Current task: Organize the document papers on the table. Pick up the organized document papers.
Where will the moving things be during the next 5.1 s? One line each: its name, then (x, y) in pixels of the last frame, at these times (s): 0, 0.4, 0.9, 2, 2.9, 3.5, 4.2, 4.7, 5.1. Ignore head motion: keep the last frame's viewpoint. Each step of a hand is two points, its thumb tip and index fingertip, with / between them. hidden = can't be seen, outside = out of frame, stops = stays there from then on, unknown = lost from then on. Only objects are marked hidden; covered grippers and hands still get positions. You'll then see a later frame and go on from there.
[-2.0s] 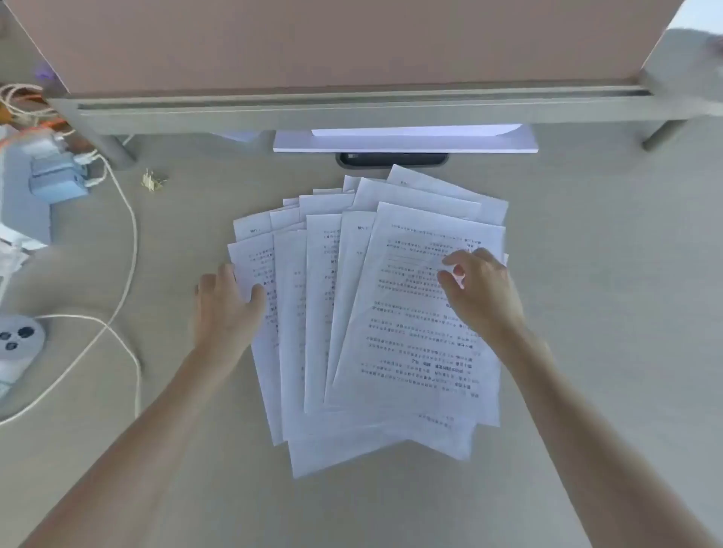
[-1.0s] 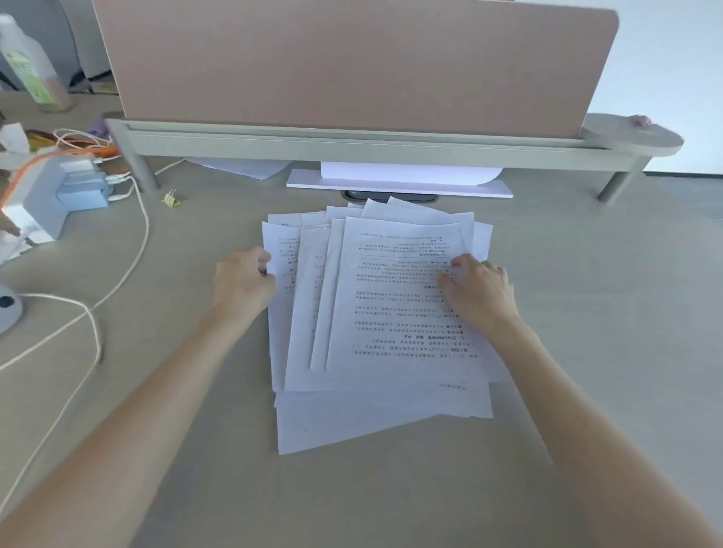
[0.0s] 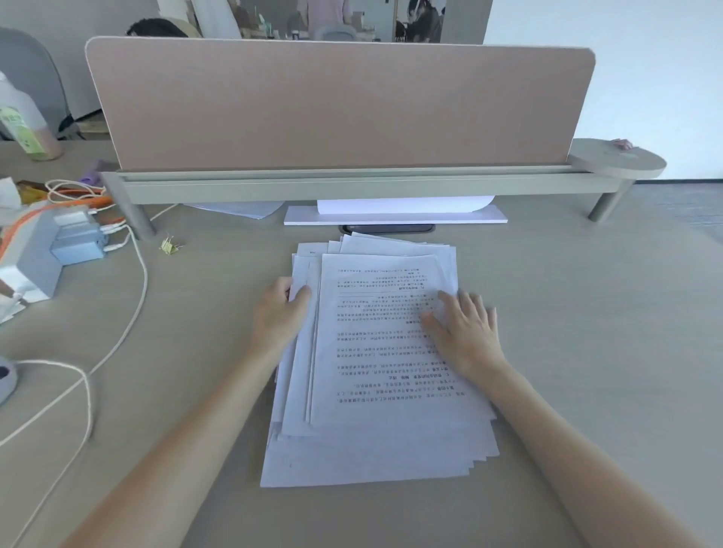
stack of printed white papers: (377, 353) (380, 356) (367, 345) (342, 301) (349, 199) (356, 215) (363, 244) (361, 258) (360, 258)
left hand: (305, 289)/(303, 287) (293, 298)/(290, 288) (317, 297)/(310, 288) (278, 275)/(271, 229) (279, 219)/(263, 182) (270, 194)/(268, 166) (292, 235)/(288, 210) (295, 249)/(295, 226) (286, 248)/(287, 225)
right hand: (425, 312)/(439, 300) (441, 302)/(452, 280) (439, 305)/(424, 285) (415, 270)/(408, 233) (433, 223)/(424, 196) (431, 196)/(432, 166) (441, 135)/(504, 2) (428, 150)/(415, 103) (438, 145)/(427, 103)

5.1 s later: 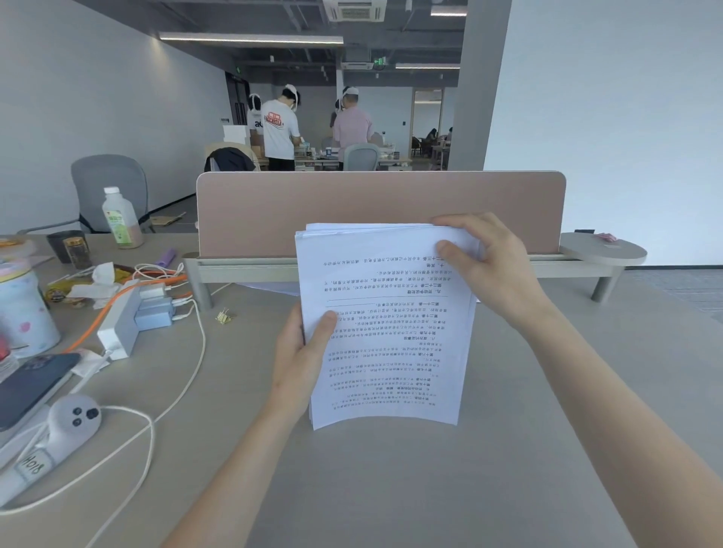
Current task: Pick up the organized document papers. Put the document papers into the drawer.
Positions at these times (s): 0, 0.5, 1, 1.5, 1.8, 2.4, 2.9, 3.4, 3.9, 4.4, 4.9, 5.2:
stack of printed white papers: (386, 322) (393, 310) (396, 315) (396, 307) (394, 308) (490, 350) (679, 464) outside outside outside outside outside
left hand: (331, 314)/(332, 297) (331, 310)/(337, 292) (335, 317)/(344, 313) (344, 321)/(352, 311) (345, 315)/(348, 305) (424, 343)/(431, 349) (554, 429)/(557, 445) outside outside outside outside outside
right hand: (440, 244)/(432, 218) (435, 290)/(440, 281) (448, 303)/(446, 299) (445, 331)/(440, 327) (446, 328)/(440, 326) (551, 373)/(548, 366) outside outside unknown

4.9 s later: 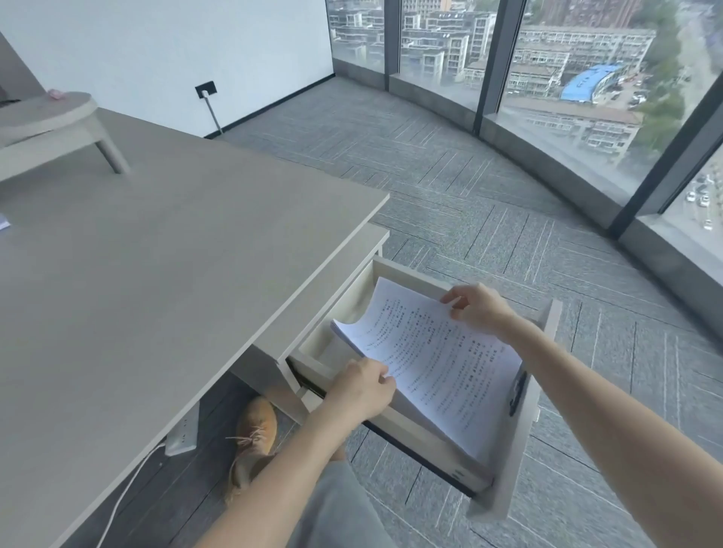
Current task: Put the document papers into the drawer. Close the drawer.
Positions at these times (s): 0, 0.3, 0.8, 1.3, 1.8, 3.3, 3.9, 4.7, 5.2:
stack of printed white papers: (435, 362) (422, 360) (411, 363) (416, 362) (416, 362) (416, 362) hidden hidden hidden
light gray desk drawer: (427, 384) (427, 384) (427, 384) (427, 384) (427, 384) (363, 338) (346, 325) (342, 311) (337, 307)
left hand: (389, 375)/(394, 384) (385, 380)/(375, 398) (389, 382)/(375, 392) (349, 317)/(350, 313) (312, 297)/(309, 258) (307, 287)/(306, 250) stops
right hand: (455, 313)/(443, 304) (448, 319)/(436, 314) (443, 322)/(443, 320) (474, 328)/(467, 309) (543, 412)/(544, 370) (386, 342)/(409, 311) (350, 323)/(372, 296) (337, 315)/(361, 290) (342, 309)/(340, 305)

